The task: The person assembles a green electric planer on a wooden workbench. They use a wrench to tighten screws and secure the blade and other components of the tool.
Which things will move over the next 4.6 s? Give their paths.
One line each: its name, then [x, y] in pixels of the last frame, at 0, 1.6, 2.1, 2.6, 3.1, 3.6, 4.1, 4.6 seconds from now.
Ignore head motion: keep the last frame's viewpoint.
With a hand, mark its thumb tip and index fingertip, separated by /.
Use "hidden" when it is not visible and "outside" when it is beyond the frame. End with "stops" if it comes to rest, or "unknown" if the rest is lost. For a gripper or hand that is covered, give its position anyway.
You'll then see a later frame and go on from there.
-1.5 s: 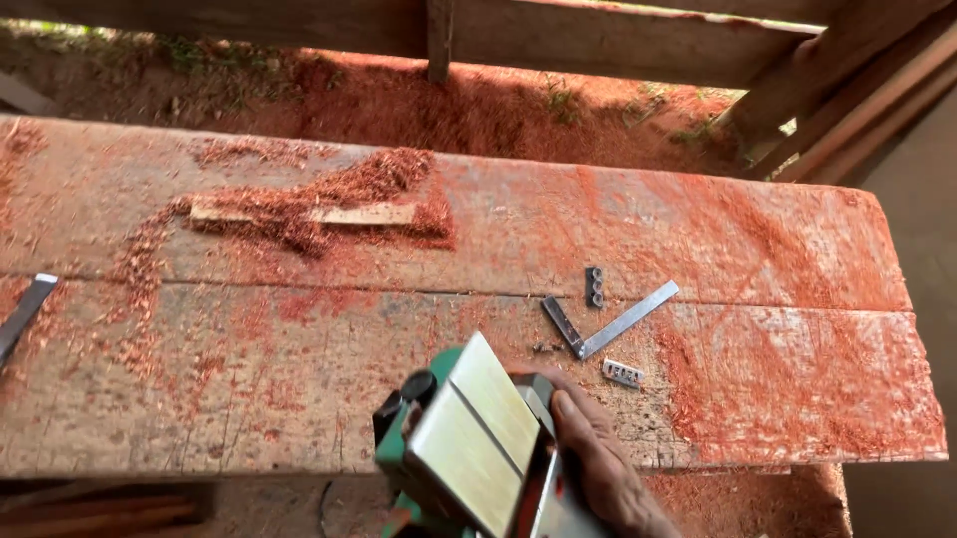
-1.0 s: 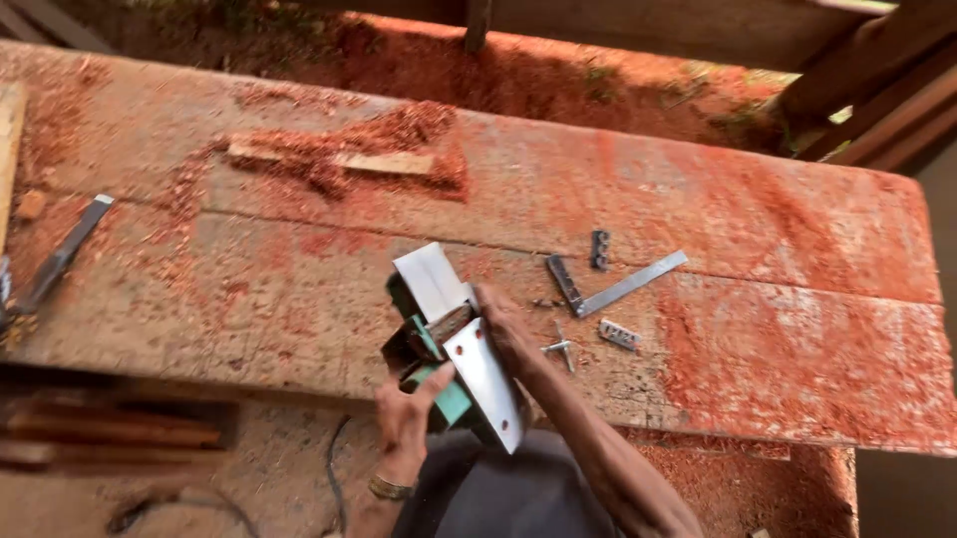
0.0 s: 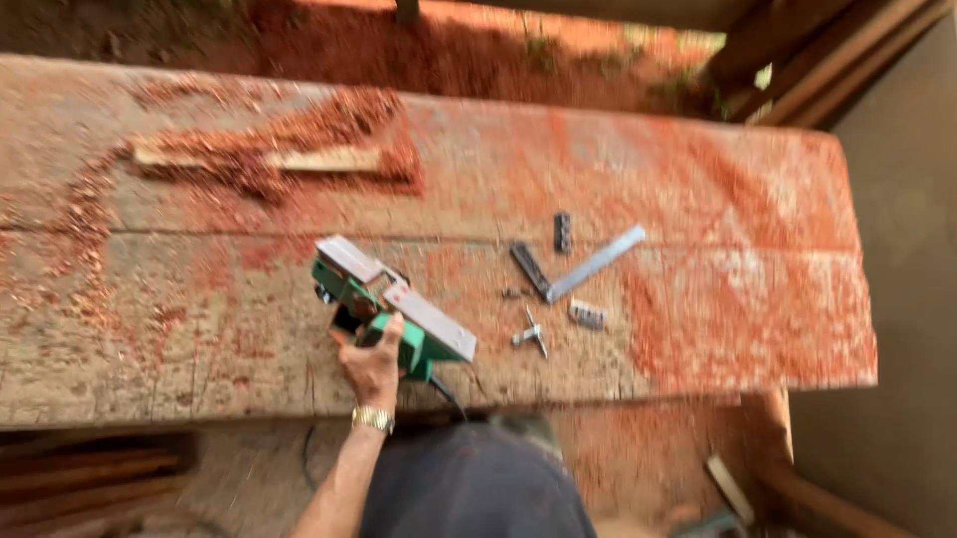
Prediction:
green electric planer: [389, 309] [380, 317] [344, 292] [361, 336] [372, 337] [392, 358] [413, 374] [420, 374]
small metal T-handle wrench: [532, 332] [532, 332] [532, 332] [532, 332] [532, 332] [532, 332] [532, 332] [523, 354]
left hand: [395, 312]/[370, 316] [399, 345]/[384, 355] unknown

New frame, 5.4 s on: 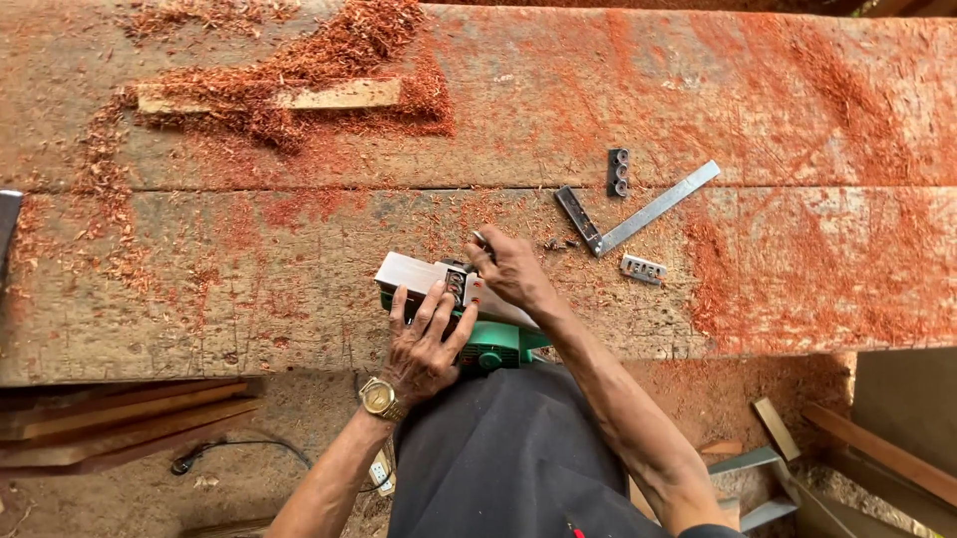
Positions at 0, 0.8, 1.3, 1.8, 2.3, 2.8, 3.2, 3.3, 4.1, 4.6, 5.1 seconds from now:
green electric planer: [464, 309] [467, 301] [468, 306] [475, 311] [483, 331] [475, 365] [477, 324] [471, 314] [469, 312] [497, 342] [488, 331]
small metal T-handle wrench: [480, 245] [469, 236] [468, 243] [465, 239] [476, 241] [487, 244] [496, 246] [479, 250] [457, 244] [453, 259] [460, 266]
left hand: [455, 341]/[472, 307] [460, 344]/[463, 311] [458, 341]/[462, 312] [464, 353]/[462, 306] [481, 272]/[467, 218] [482, 311]/[463, 273] [475, 328]/[450, 286] [469, 335]/[454, 301] [466, 325]/[451, 294] [465, 275]/[459, 248] [483, 283]/[457, 275]
right hand: [473, 245]/[486, 251] [460, 252]/[476, 250] [465, 259]/[474, 261] [463, 258]/[474, 255] [457, 262]/[456, 244] [447, 310]/[451, 295] [477, 241]/[499, 251] [471, 241]/[498, 249] [458, 262]/[476, 265] [466, 277]/[478, 276] [466, 295]/[468, 281]

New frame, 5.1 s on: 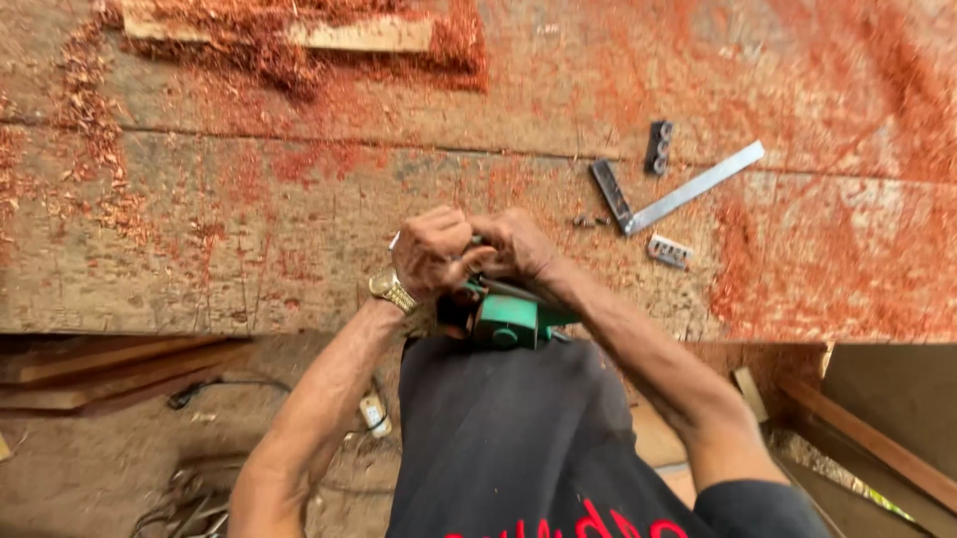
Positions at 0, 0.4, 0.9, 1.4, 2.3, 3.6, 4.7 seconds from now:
green electric planer: [493, 303] [484, 288] [487, 296] [484, 299] [495, 305] [472, 291] [468, 281]
small metal T-handle wrench: [477, 242] [494, 223] [479, 231] [464, 241] hidden [485, 274] [491, 270]
left hand: [494, 255]/[464, 244] [468, 307]/[461, 276] [470, 305]/[461, 279] [471, 306]/[461, 281] [480, 227]/[463, 244] [478, 318]/[409, 265] [465, 269]/[398, 259]
right hand: [470, 263]/[472, 249] [487, 224]/[507, 229] [466, 234]/[481, 243] [463, 247]/[477, 239] [463, 261]/[473, 259] [503, 283]/[486, 282] [501, 258]/[492, 259]

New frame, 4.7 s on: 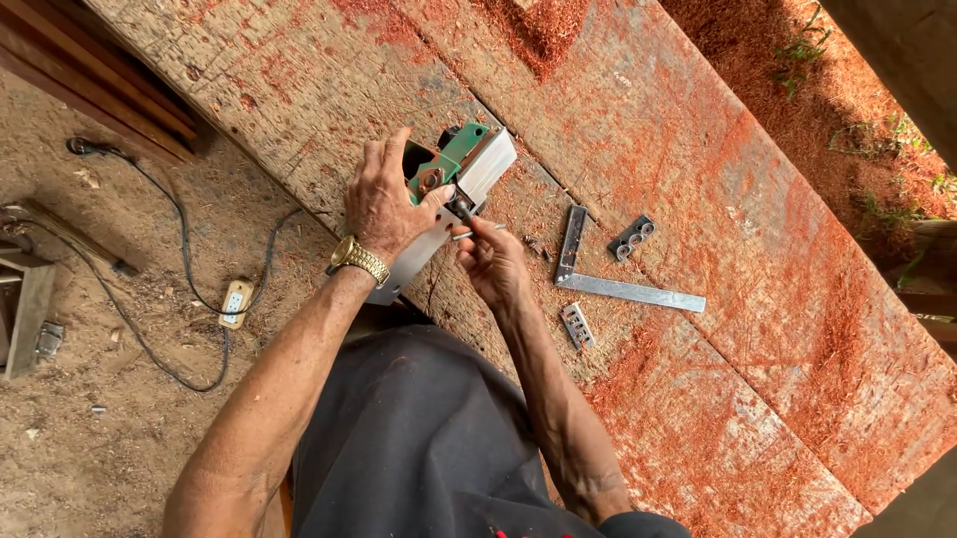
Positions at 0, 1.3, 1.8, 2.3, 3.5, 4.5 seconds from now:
right hand: [480, 220]/[472, 218] [488, 230]/[484, 231] [466, 209]/[469, 212] [463, 209]/[466, 204] [470, 201]/[470, 210] [472, 207]/[477, 209]

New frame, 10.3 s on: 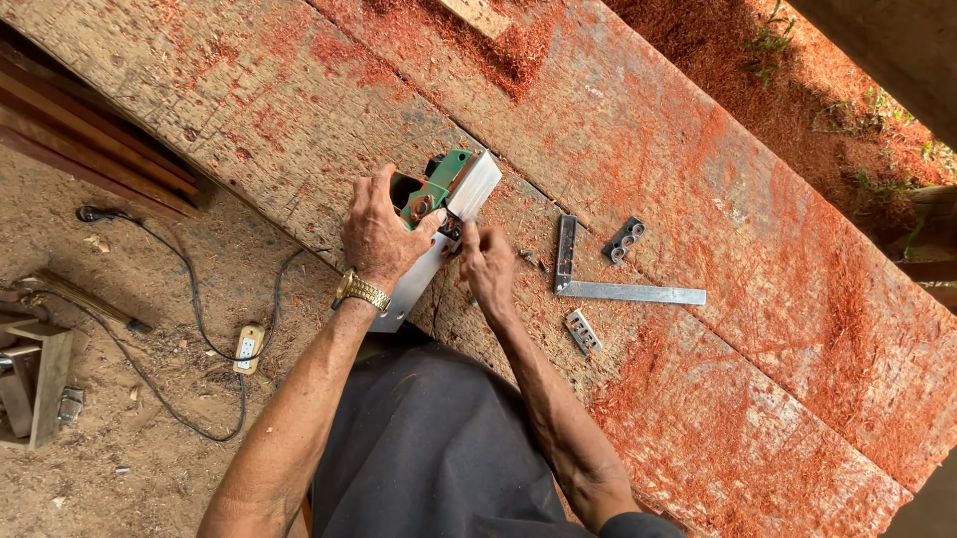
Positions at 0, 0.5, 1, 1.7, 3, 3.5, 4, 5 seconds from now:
green electric planer: [432, 226] [433, 226] [435, 226] [428, 232] [414, 254] [414, 252] stops
left hand: [439, 217]/[390, 165] [440, 218]/[392, 161] [442, 220]/[392, 164] [433, 226]/[395, 167] [427, 242]/[393, 169] [426, 244]/[399, 180] [427, 239]/[402, 177] [426, 235]/[399, 172]
right hand: [467, 229]/[473, 230] [457, 240]/[464, 232] [464, 242]/[465, 236] [452, 221]/[457, 232] [447, 250]/[453, 246] [441, 244]/[446, 245] [444, 244]/[450, 246] [436, 239]/[445, 240]

